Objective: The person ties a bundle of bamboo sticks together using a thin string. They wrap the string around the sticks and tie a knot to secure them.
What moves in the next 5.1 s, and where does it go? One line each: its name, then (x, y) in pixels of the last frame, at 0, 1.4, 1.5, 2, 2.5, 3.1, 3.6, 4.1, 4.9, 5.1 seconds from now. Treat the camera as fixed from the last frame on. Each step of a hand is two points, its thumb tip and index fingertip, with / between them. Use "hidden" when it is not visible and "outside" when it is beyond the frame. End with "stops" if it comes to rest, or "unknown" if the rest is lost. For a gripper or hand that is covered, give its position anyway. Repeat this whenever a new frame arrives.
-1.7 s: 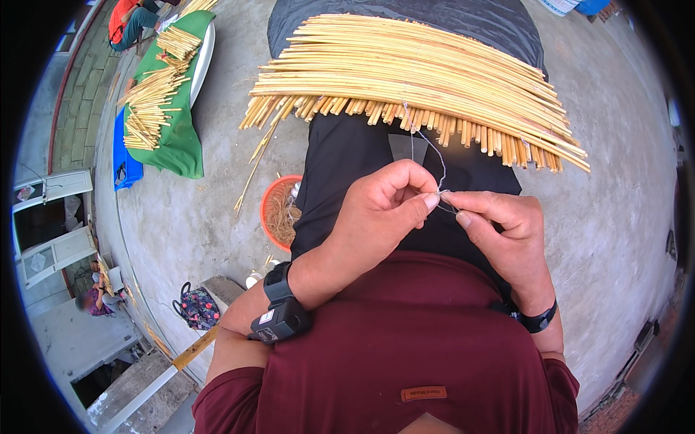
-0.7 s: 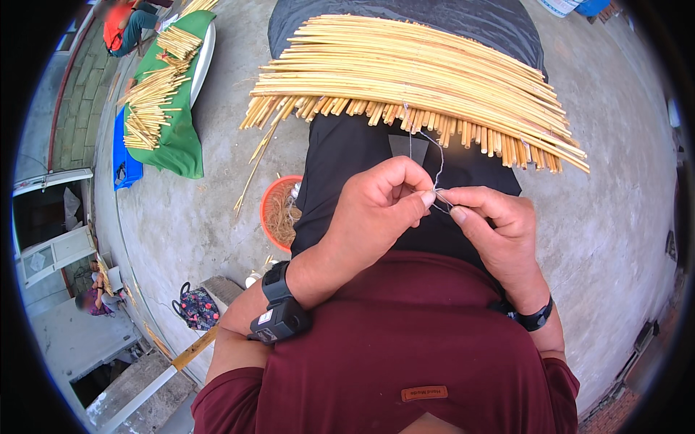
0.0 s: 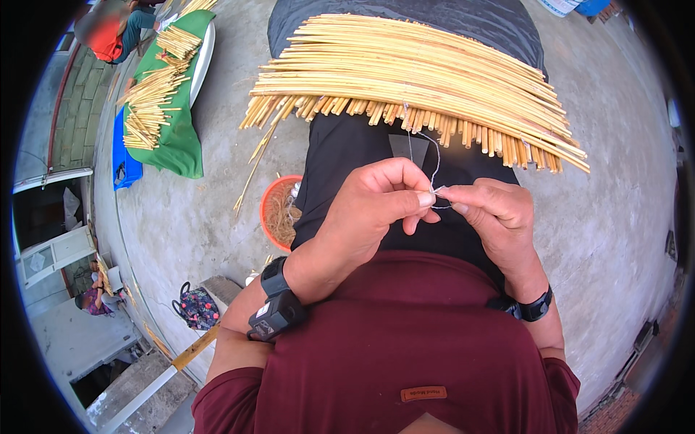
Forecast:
thin white string: (433, 184) (440, 180) (441, 179) (441, 182) (440, 185) (441, 186) (428, 190) (432, 187) (414, 204) (396, 196)
metal sewing needle: (444, 199) hidden hidden hidden hidden (451, 201) (444, 185) (442, 206) (414, 252) (417, 241)
left hand: (429, 194)/(427, 195) (433, 187)/(438, 190) (434, 188)/(437, 190) (435, 191)/(437, 194) (432, 196)/(435, 199) (434, 196)/(434, 198) (416, 206)/(420, 202) (396, 203)/(407, 189) (410, 224)/(414, 223) (391, 214)/(392, 211)
right hand: (453, 206)/(444, 192) (462, 205)/(451, 187) (462, 207)/(451, 189) (461, 209)/(451, 192) (460, 211)/(449, 197) (462, 207)/(455, 195) (450, 200)/(452, 194) (444, 216)/(449, 215) (433, 249)/(432, 244) (438, 243)/(435, 238)

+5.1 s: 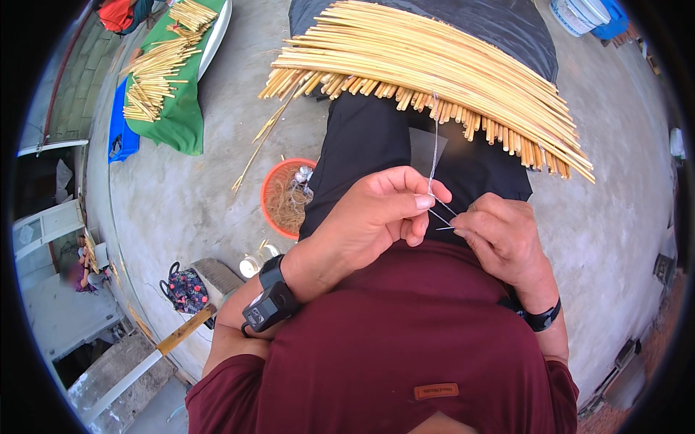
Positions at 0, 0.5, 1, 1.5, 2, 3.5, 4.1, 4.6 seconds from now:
thin white string: (431, 179) (418, 188) (424, 186) (427, 184) (429, 188) (433, 182) (439, 196) (449, 166)
metal sewing needle: (445, 228) (460, 202) (436, 207) (438, 207) (440, 212) (456, 200) (448, 202) (442, 203)
left hand: (428, 196)/(428, 193) (411, 204)/(410, 202) (417, 197)/(417, 200) (421, 201)/(420, 199) (423, 206)/(420, 205) (424, 195)/(423, 196) (436, 217)/(437, 218) (433, 206)/(434, 206)
right hand: (465, 231)/(464, 225) (466, 217)/(467, 206) (447, 219)/(437, 200) (450, 218)/(437, 200) (453, 220)/(438, 202) (464, 211)/(456, 194) (466, 199)/(469, 196) (449, 198)/(451, 194)

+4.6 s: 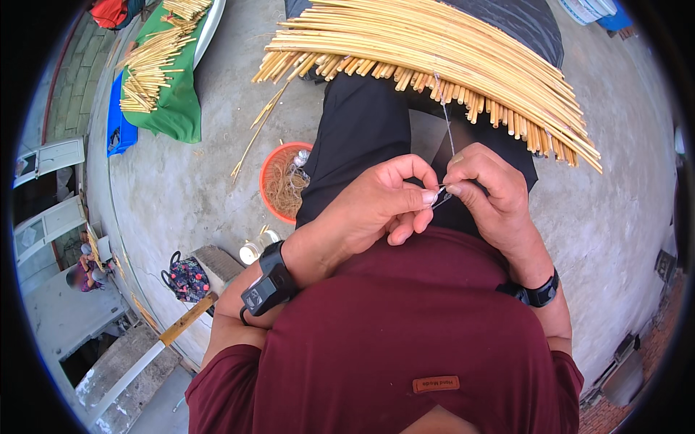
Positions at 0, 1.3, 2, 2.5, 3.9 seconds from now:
thin white string: (451, 150) (475, 165) (499, 159) (502, 155) (505, 140)
metal sewing needle: (443, 189) (488, 193) (513, 201) (512, 196) (518, 176)
left hand: (434, 192)/(435, 192) (469, 182)/(470, 180) (498, 179)/(500, 179) (500, 177)/(500, 178) (501, 165)/(503, 161)
right hand: (451, 184)/(453, 180) (498, 212)/(493, 187) (513, 216)/(513, 184) (514, 210)/(514, 182) (519, 189)/(527, 163)

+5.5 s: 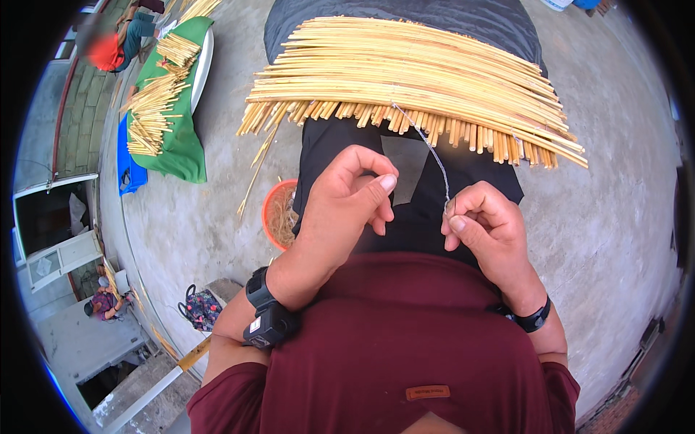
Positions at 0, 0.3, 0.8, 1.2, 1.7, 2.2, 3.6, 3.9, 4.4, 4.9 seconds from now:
thin white string: (444, 176) (442, 191) (431, 202) (434, 191) (436, 187) (433, 191) (432, 178) (443, 186) (503, 171) (507, 169)
metal sewing needle: (455, 206) (442, 232) (445, 222) (447, 214) (443, 217) (443, 222) (444, 203) (496, 203) (570, 204) (541, 178)
left hand: (400, 180)/(406, 179) (431, 222)/(443, 220) (431, 224)/(438, 224) (427, 214)/(434, 217) (430, 212)/(434, 215) (429, 216)/(436, 218) (431, 205)/(437, 207) (424, 208)/(427, 204) (440, 172)/(449, 158) (481, 166)/(483, 159)
right hand: (452, 218)/(454, 219) (447, 243)/(450, 239) (470, 232)/(475, 231) (458, 226)/(451, 212) (460, 228)/(449, 212) (459, 231)/(447, 217) (455, 214)/(447, 192) (463, 202)/(456, 184) (565, 207)/(565, 206) (537, 182)/(536, 182)

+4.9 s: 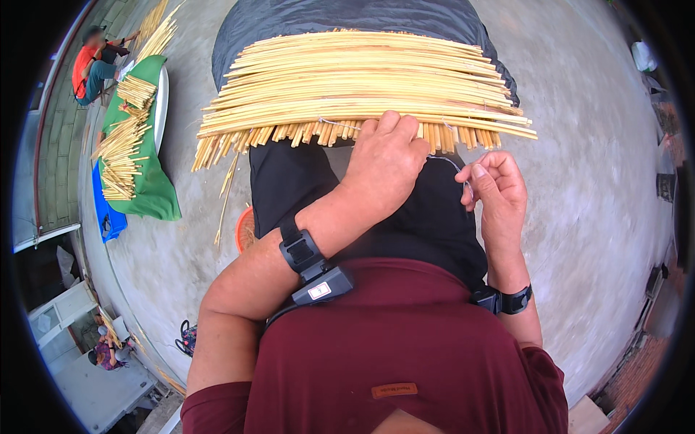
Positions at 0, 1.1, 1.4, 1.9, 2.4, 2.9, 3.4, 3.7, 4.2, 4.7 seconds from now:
thin white string: (443, 158) (405, 161) (381, 64) (386, 9) (348, 15) (360, 22) (362, 27) stops
metal sewing needle: (480, 159) (495, 168) (522, 164) outside (371, 17) hidden hidden hidden hidden hidden
left hand: (417, 160)/(416, 153) (361, 139)/(360, 141) (325, 43)/(329, 46) (380, 18)/(382, 22) (335, 14)/(338, 14) (333, 26)/(335, 17) (355, 33)/(358, 24) (356, 33)/(357, 25) (353, 36)/(354, 32) (352, 30)/(354, 32)
right hand: (477, 165)/(476, 165) (483, 177)/(490, 173) (509, 163)/(524, 155) outside (363, 26)/(353, 14) (363, 22)/(363, 24) (369, 26)/(371, 26) stops

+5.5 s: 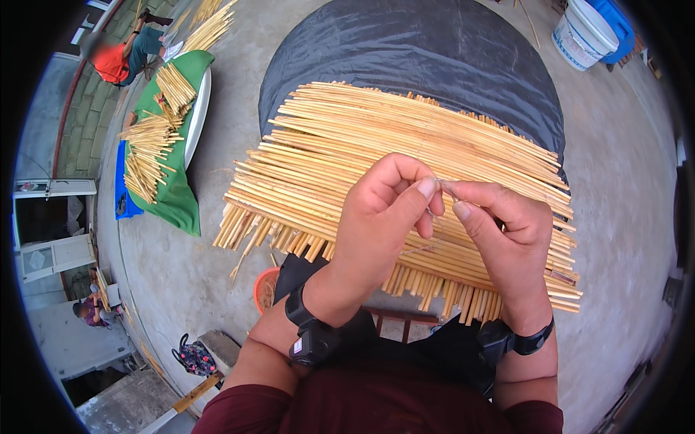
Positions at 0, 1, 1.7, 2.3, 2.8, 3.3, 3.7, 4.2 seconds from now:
metal sewing needle: (452, 195) (443, 211) (442, 207) (440, 209) (439, 209) (438, 209) (438, 211) (439, 216)

